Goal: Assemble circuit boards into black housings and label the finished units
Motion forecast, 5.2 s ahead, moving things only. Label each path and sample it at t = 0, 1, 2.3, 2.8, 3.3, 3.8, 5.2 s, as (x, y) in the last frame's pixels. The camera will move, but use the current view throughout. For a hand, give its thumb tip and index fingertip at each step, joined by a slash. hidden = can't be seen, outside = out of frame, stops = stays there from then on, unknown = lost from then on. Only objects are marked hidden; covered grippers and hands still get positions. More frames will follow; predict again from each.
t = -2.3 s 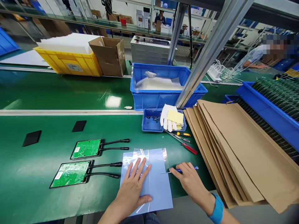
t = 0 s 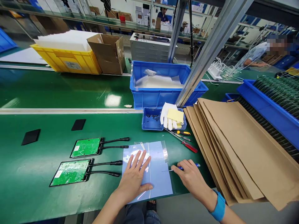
blue utility knife: (184, 167) (186, 167) (185, 177) (188, 175) (194, 181) (188, 184) (186, 159)
right hand: (181, 167)/(172, 168) (185, 168)/(175, 168) (183, 177)/(174, 176) (186, 176)/(176, 175) (192, 180)/(181, 179) (184, 185)/(176, 184) (156, 151)/(153, 142)

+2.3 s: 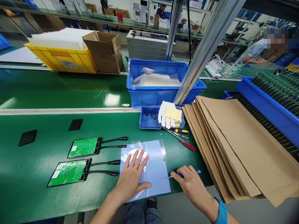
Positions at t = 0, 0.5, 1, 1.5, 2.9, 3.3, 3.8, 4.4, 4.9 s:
blue utility knife: (184, 175) (186, 173) (192, 180) (186, 182) (184, 157) stops
light blue thermal pad sheet: (145, 170) (145, 170) (145, 170) hidden (143, 168) (148, 160) (144, 164) (138, 161) (141, 161)
small circuit board in black housing with cables: (84, 147) (84, 147) (84, 147) (84, 147) (84, 147) (81, 147) (94, 130) stops
right hand: (181, 175)/(172, 175) (184, 174)/(174, 174) (190, 178)/(179, 178) (182, 183)/(174, 182) (153, 150)/(151, 141) (89, 157)/(82, 134) (86, 143)/(111, 123) (154, 141)/(152, 140) (156, 141)/(156, 145)

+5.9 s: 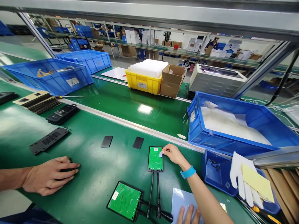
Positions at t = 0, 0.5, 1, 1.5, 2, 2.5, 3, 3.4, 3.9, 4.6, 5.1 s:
light blue thermal pad sheet: (196, 215) (196, 215) (196, 215) (197, 217) outside outside outside outside outside outside (197, 217)
small light blue pad: (161, 154) (161, 152) (154, 158) stops
small light blue pad: hidden hidden hidden hidden hidden hidden hidden hidden (218, 204) (215, 201) (185, 179)
left hand: (57, 184)/(74, 179) (56, 183)/(72, 180) (57, 181)/(65, 177) (142, 198)/(142, 183) outside outside/(211, 223) outside/(212, 223) outside/(212, 223) outside/(212, 223) outside/(207, 223) outside/(198, 217)
right hand: (162, 152)/(162, 154) (162, 150)/(162, 154) (156, 156)/(155, 159) (157, 156)/(155, 159) (176, 171)/(172, 171) outside/(228, 215) outside/(221, 207) outside (220, 210)/(213, 198) (217, 204)/(213, 203) (188, 178)/(187, 180)

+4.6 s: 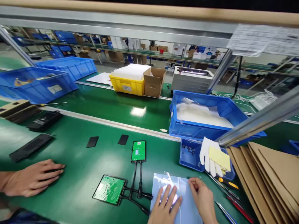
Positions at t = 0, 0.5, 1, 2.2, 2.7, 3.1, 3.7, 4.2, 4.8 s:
light blue thermal pad sheet: (178, 202) (176, 196) (175, 195) (176, 198) (172, 193) (175, 205) (177, 212) stops
small light blue pad: (190, 180) (161, 164) (143, 157) stops
small light blue pad: hidden hidden hidden hidden hidden hidden (196, 189) (209, 187) (197, 186)
left hand: (179, 206)/(182, 197) (181, 204)/(177, 196) (45, 185)/(58, 181) (40, 187)/(59, 182) (80, 194)/(98, 174) (180, 212)/(179, 200) outside/(185, 198) outside/(184, 198) (170, 208)/(183, 197)
right hand: (190, 182)/(189, 183) (163, 162)/(164, 164) (142, 155)/(143, 157) (144, 155)/(144, 155) (146, 156)/(143, 156) (164, 166)/(161, 168) (196, 190)/(193, 188) (212, 187)/(211, 185) (201, 184)/(198, 187)

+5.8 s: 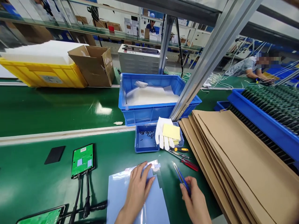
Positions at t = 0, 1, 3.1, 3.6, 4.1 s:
blue utility knife: (182, 179) (161, 178) (181, 172) stops
small light blue pad: (157, 166) (156, 169) (87, 161) stops
right hand: (182, 185)/(182, 182) (163, 188)/(162, 176) (88, 157)/(88, 161) (91, 158)/(88, 163) (107, 150)/(111, 155)

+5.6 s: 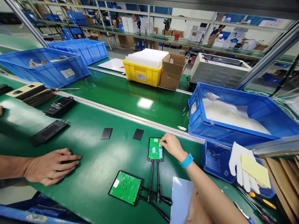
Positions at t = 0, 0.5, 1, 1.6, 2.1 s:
light blue thermal pad sheet: hidden (193, 209) (196, 214) (199, 220) (204, 203)
right hand: (162, 142)/(160, 146) (163, 143)/(161, 147) (185, 150)/(183, 154) (216, 200)/(209, 190) (230, 198)/(227, 197)

